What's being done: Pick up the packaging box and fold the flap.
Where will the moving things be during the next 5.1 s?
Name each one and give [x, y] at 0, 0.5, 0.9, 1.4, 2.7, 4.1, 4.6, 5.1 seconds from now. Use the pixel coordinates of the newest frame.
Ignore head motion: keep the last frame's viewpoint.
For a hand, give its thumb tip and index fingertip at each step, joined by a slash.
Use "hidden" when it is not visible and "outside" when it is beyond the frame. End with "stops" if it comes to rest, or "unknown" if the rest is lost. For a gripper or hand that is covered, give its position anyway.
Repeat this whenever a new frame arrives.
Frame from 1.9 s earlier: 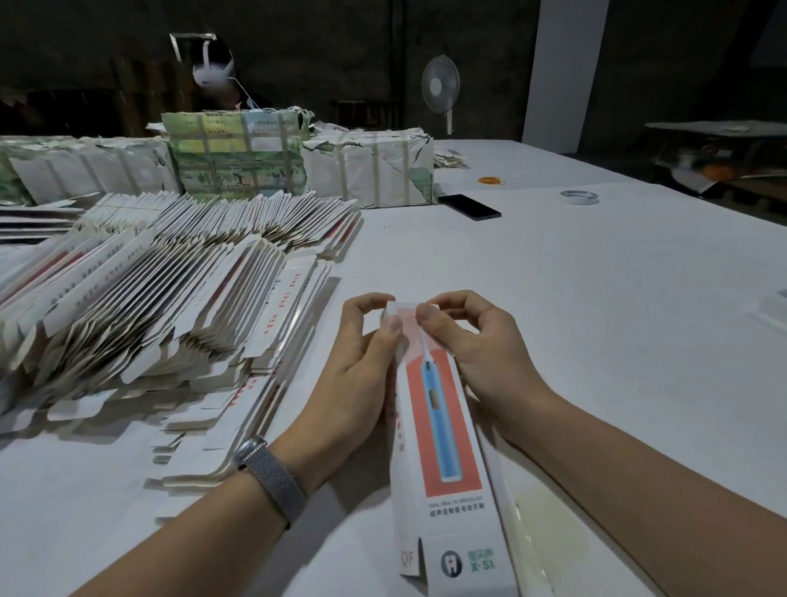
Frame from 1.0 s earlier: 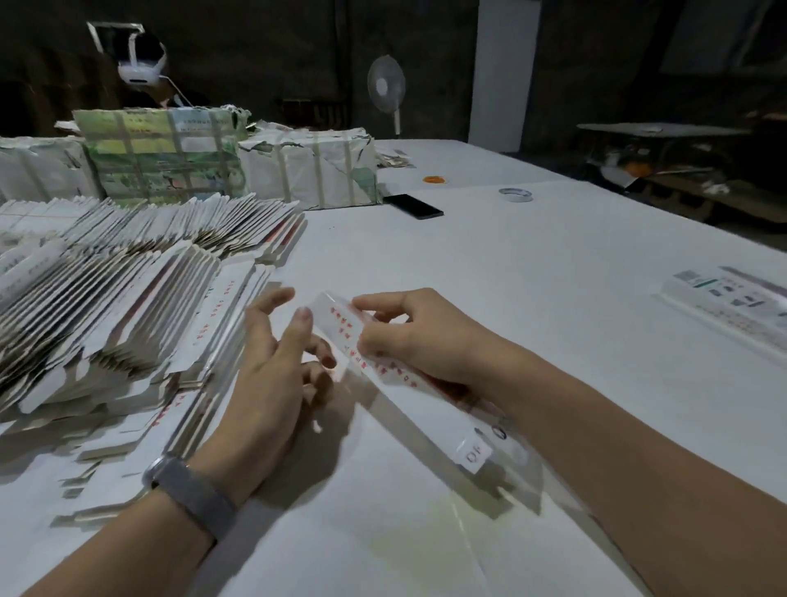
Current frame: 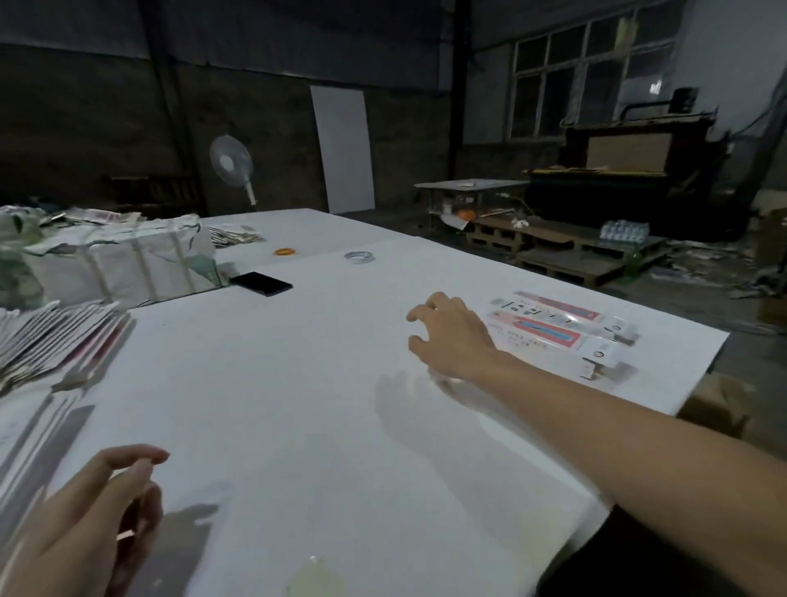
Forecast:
white and red toothbrush box: outside outside outside outside [14, 528] [17, 520] [57, 559] outside
left hand: [149, 461]/[172, 460] [90, 480]/[95, 449] [27, 512]/[23, 479] [34, 502]/[84, 433] [23, 449]/[119, 416] [49, 445]/[133, 426] [149, 458]/[133, 417] [72, 453]/[116, 421]
right hand: [411, 334]/[407, 316] [127, 438]/[102, 435] [143, 444]/[117, 449] [142, 446]/[115, 449] [75, 464]/[98, 419] [109, 434]/[106, 411] [171, 392]/[142, 385] [122, 442]/[88, 434]

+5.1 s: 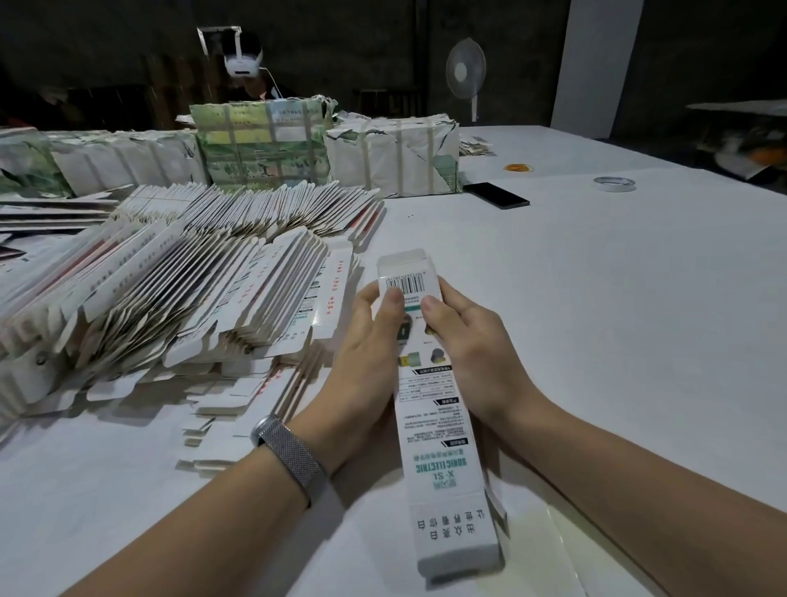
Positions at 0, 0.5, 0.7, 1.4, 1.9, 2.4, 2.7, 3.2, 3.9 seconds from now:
white and red toothbrush box: [430, 400] [439, 421] [434, 420] [435, 447] [450, 437] [464, 440] [461, 446] [469, 433] [473, 441]
left hand: [398, 292]/[412, 280] [423, 291]/[420, 286] [413, 291]/[428, 282] [421, 309]/[429, 311] [427, 319]/[427, 318] [433, 326]/[428, 288] [434, 316]/[444, 302] [428, 317]/[439, 306] [446, 332]/[452, 317]
right hand: [423, 299]/[395, 283] [439, 313]/[421, 284] [441, 314]/[430, 289] [444, 304]/[439, 300] [455, 313]/[461, 315] [453, 313]/[447, 293] [446, 315]/[440, 300] [458, 301]/[452, 299] [451, 322]/[451, 332]

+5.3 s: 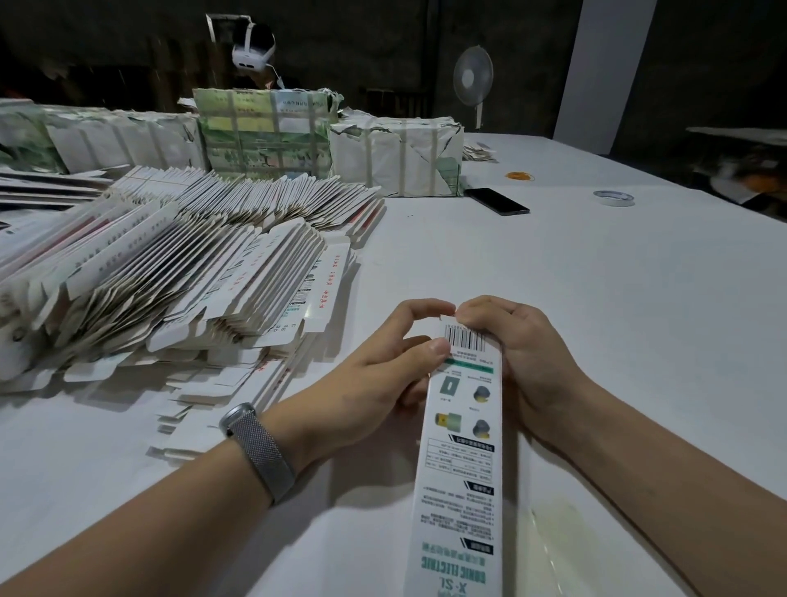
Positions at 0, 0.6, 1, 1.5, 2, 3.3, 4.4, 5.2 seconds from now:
white and red toothbrush box: [460, 455] [450, 437] [450, 437] [451, 433] [455, 429] outside hidden hidden
white and red toothbrush box: [312, 292] [312, 292] [312, 292] [312, 292] [312, 292] hidden [328, 268] [433, 302]
left hand: [443, 344]/[458, 317] [421, 322]/[427, 305] [421, 321]/[427, 307] [420, 315]/[423, 311] [418, 308]/[415, 296] [388, 321]/[424, 334] [363, 331]/[359, 281] [380, 310]/[384, 275]
right hand: [453, 318]/[459, 338] [442, 324]/[446, 296] [443, 323]/[450, 307] [438, 311]/[445, 302] [441, 305]/[441, 286] outside [436, 331]/[422, 320] [451, 287]/[483, 260]

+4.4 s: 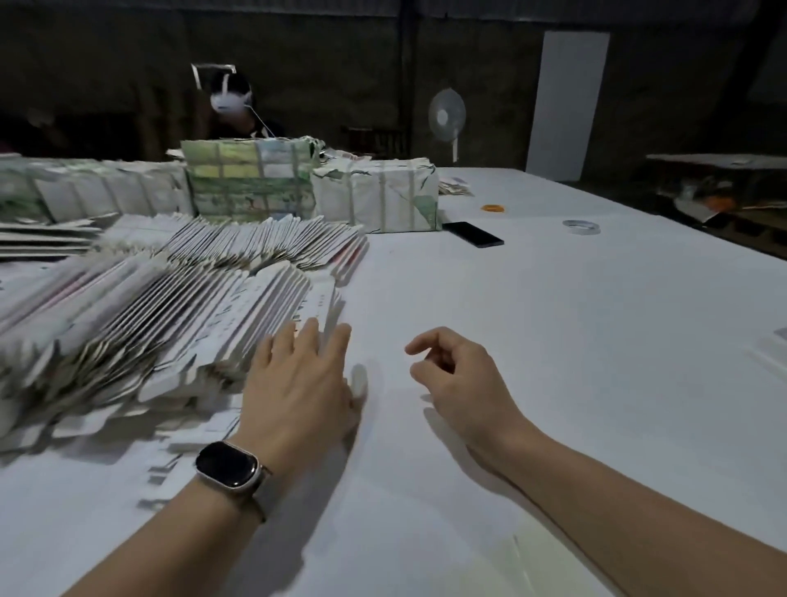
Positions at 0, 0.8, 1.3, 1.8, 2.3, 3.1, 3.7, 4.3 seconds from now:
white and red toothbrush box: [312, 314] [411, 343] [390, 360] [386, 366] [391, 348] [409, 400] [409, 424] [426, 454]
left hand: [348, 370]/[343, 322] [363, 349]/[365, 317] [389, 335]/[401, 322] [372, 326]/[413, 337] [355, 324]/[424, 341] [419, 371]/[384, 322] [402, 334]/[388, 308] [405, 351]/[411, 320]
right hand: [417, 367]/[404, 357] [429, 325]/[457, 299] [414, 344]/[396, 323] [383, 387]/[383, 334] [401, 362]/[380, 357] [420, 348]/[417, 296] [418, 356]/[386, 340] [426, 358]/[408, 311]

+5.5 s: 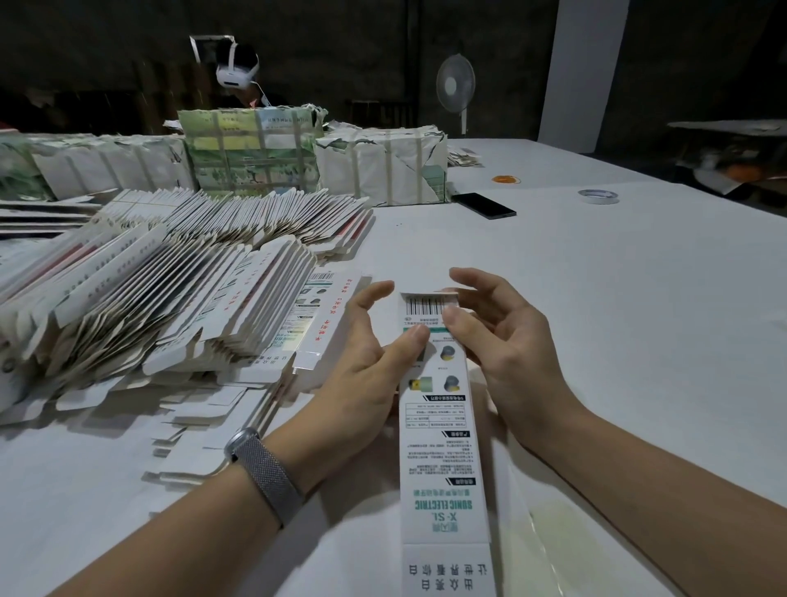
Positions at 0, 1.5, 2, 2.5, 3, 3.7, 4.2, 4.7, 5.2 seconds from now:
white and red toothbrush box: [440, 437] [438, 453] [451, 450] [441, 455] [435, 456] [430, 442] [430, 428] [437, 395] [759, 385]
left hand: [423, 327]/[401, 286] [435, 342]/[442, 317] [445, 352]/[447, 316] [446, 357]/[442, 314] [445, 350]/[443, 323] [420, 330]/[412, 307] [415, 317]/[406, 290] [388, 298]/[388, 254] [401, 328]/[422, 313]
right hand: [443, 310]/[447, 278] [440, 320]/[439, 324] [443, 317]/[440, 325] [452, 320]/[448, 327] [467, 309]/[448, 319] [439, 328]/[440, 310] [433, 317]/[443, 292] [397, 354]/[404, 299] [659, 355]/[671, 341]

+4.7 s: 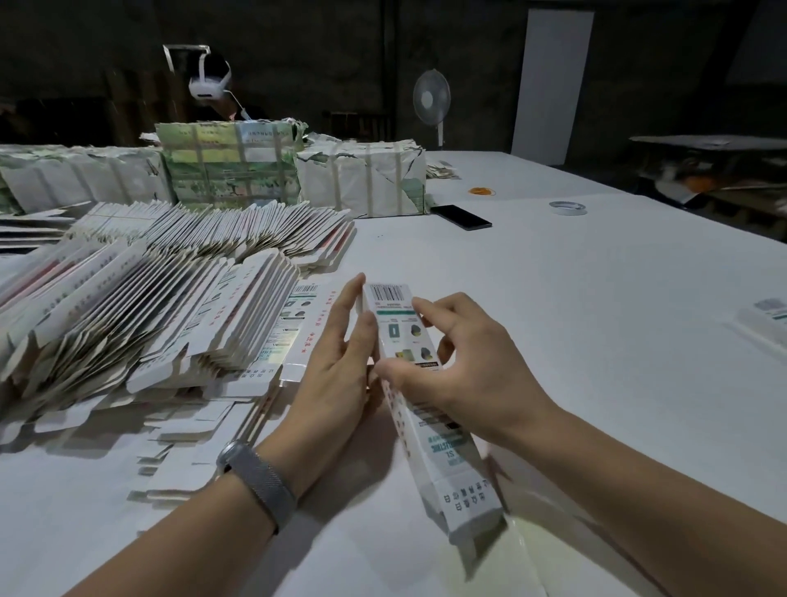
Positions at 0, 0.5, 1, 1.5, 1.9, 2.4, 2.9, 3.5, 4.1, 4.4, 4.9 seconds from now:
white and red toothbrush box: [424, 400] [707, 382] outside outside hidden hidden hidden hidden hidden hidden hidden
white and red toothbrush box: [295, 332] [295, 332] [295, 332] [295, 332] [309, 316] [392, 294] [370, 358] [389, 398] [388, 397] [401, 408] [406, 410]
left hand: [374, 311]/[372, 268] [386, 339]/[406, 324] [395, 358]/[419, 365] [394, 359]/[414, 356] [338, 351]/[338, 308] [358, 321]/[355, 275] [328, 301]/[398, 317] [396, 338]/[386, 297] [350, 309]/[409, 314] [362, 318]/[409, 310] [367, 316]/[408, 309]
right hand: [383, 364]/[388, 310] [624, 357]/[634, 344] outside [397, 326]/[382, 336] [400, 341]/[381, 346] [400, 298]/[415, 278] [389, 318]/[393, 286] [408, 317]/[394, 304] [380, 343]/[382, 315] [376, 358]/[377, 315] [387, 352]/[372, 320]

